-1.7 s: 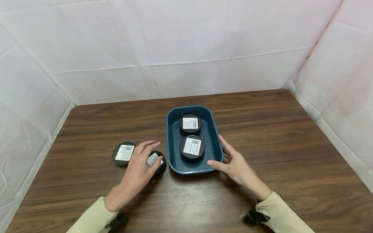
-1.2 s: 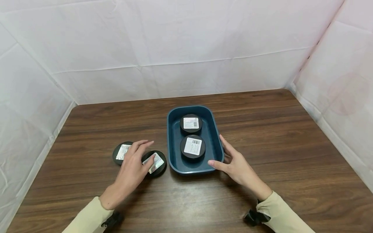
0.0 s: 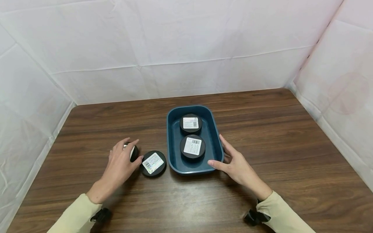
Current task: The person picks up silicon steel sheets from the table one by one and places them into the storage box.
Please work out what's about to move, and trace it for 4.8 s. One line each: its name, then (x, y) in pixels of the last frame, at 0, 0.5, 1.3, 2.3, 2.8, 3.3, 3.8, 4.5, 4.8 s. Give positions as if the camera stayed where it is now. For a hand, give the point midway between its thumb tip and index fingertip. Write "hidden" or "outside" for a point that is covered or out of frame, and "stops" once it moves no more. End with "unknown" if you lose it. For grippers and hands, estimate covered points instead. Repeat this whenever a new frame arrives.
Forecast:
black round steel sheet with white label: (126, 153) (126, 153) (126, 152) (126, 153) (126, 152) (127, 150) (132, 149) (137, 150) (141, 149)
left hand: (143, 147) (141, 146) (139, 147) (138, 149) (138, 148) (140, 146) (144, 146) (150, 147) (153, 146)

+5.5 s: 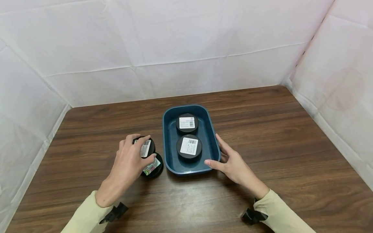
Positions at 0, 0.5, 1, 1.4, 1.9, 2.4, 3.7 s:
black round steel sheet with white label: (142, 148) (149, 144) (157, 139) (163, 137) (168, 135) (173, 134) (181, 125)
left hand: (155, 145) (162, 141) (170, 137) (175, 134) (180, 133) (184, 133) (192, 124)

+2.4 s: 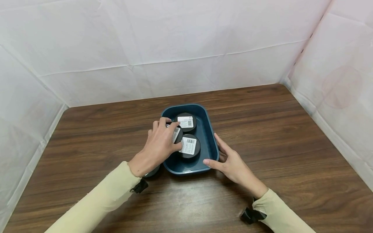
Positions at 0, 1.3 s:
black round steel sheet with white label: (171, 133) (180, 124)
left hand: (182, 132) (190, 124)

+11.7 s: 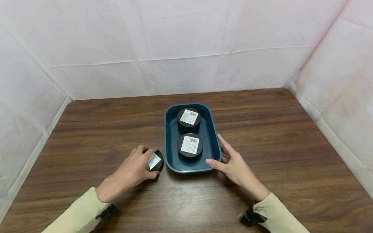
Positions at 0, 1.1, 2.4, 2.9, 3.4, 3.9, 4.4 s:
black round steel sheet with white label: (151, 161) (149, 158) (151, 154) (152, 152) (153, 149) (160, 149) (169, 147)
left hand: (161, 158) (159, 155) (160, 151) (161, 148) (164, 145) (170, 146) (178, 144)

